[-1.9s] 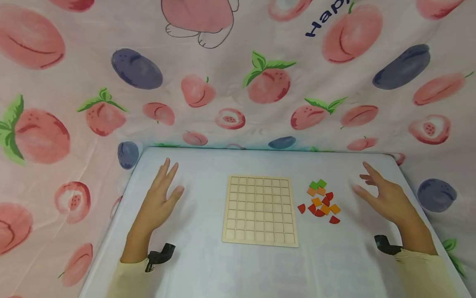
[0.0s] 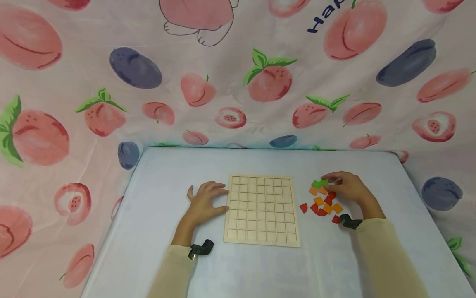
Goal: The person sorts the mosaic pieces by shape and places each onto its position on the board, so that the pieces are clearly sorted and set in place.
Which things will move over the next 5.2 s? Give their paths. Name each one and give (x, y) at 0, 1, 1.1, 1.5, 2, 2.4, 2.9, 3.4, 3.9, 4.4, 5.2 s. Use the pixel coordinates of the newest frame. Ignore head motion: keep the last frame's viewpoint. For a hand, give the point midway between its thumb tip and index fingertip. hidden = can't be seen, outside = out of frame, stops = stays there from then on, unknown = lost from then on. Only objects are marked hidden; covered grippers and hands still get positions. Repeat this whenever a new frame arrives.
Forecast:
green square tile: (323, 182) (326, 185) (325, 185) (325, 182) (311, 181) (295, 183) (282, 184) (266, 189) (245, 194) (236, 194) (236, 196)
right hand: (324, 183) (327, 184) (326, 184) (327, 180) (313, 178) (297, 180) (284, 182) (268, 186) (248, 191) (238, 191) (239, 194)

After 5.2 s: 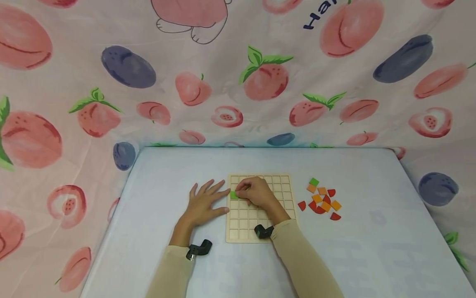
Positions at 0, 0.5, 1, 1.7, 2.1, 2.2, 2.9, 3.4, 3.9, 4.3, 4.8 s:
green square tile: (314, 182) (314, 182) (314, 182) hidden hidden hidden (313, 182) (313, 182) (311, 182) (305, 181) (288, 185)
right hand: (237, 193) (236, 193) (237, 192) (278, 177) (299, 175) (303, 175) (315, 181) (315, 182) (313, 181) (306, 179) (289, 182)

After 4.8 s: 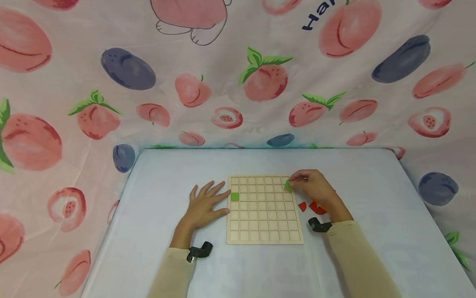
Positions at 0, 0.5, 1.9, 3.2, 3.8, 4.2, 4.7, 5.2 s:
green square tile: (288, 185) (273, 188) (244, 196) stops
right hand: (289, 182) (274, 185) (245, 193) (245, 195) (249, 193) (267, 188) (292, 183) (312, 186)

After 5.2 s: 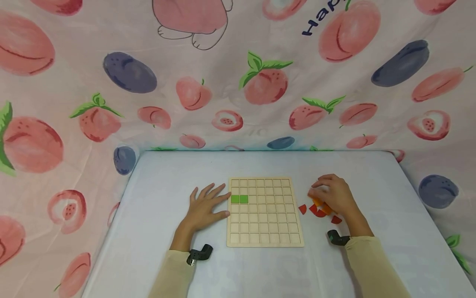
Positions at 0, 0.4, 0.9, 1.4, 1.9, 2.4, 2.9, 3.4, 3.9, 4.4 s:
pale orange square tile: (311, 194) (311, 194) (310, 194) (309, 194) (299, 193) (283, 192) (269, 193) (258, 195) (254, 197) (253, 199)
right hand: (312, 189) (313, 192) (312, 193) (311, 193) (302, 191) (286, 190) (271, 190) (260, 193) (256, 195) (254, 196)

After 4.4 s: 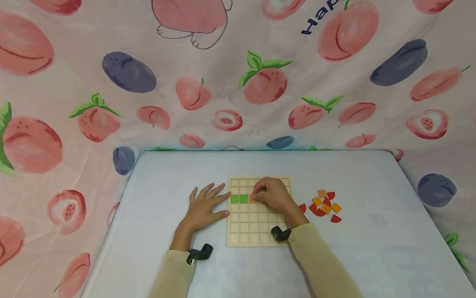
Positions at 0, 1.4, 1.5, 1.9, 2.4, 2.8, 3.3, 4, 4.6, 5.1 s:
bright orange square tile: (317, 201) (317, 201) (317, 201) (317, 201) (317, 201) (317, 201) (317, 201) (315, 199) (306, 196) (293, 193)
right hand: (254, 195) (255, 194) (256, 194) (269, 188) (296, 186) (311, 190) (315, 199) (314, 198) (308, 193) (293, 190)

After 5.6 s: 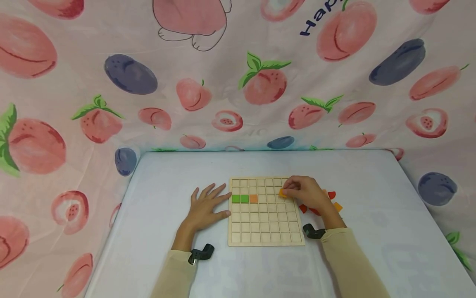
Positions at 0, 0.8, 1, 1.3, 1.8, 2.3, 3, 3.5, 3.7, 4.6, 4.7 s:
bright orange square tile: (283, 194) (268, 197) (265, 198) stops
right hand: (283, 190) (269, 194) (266, 195) (264, 195) (263, 196) (263, 196) (262, 196) (262, 196) (263, 196) (278, 190) (281, 189)

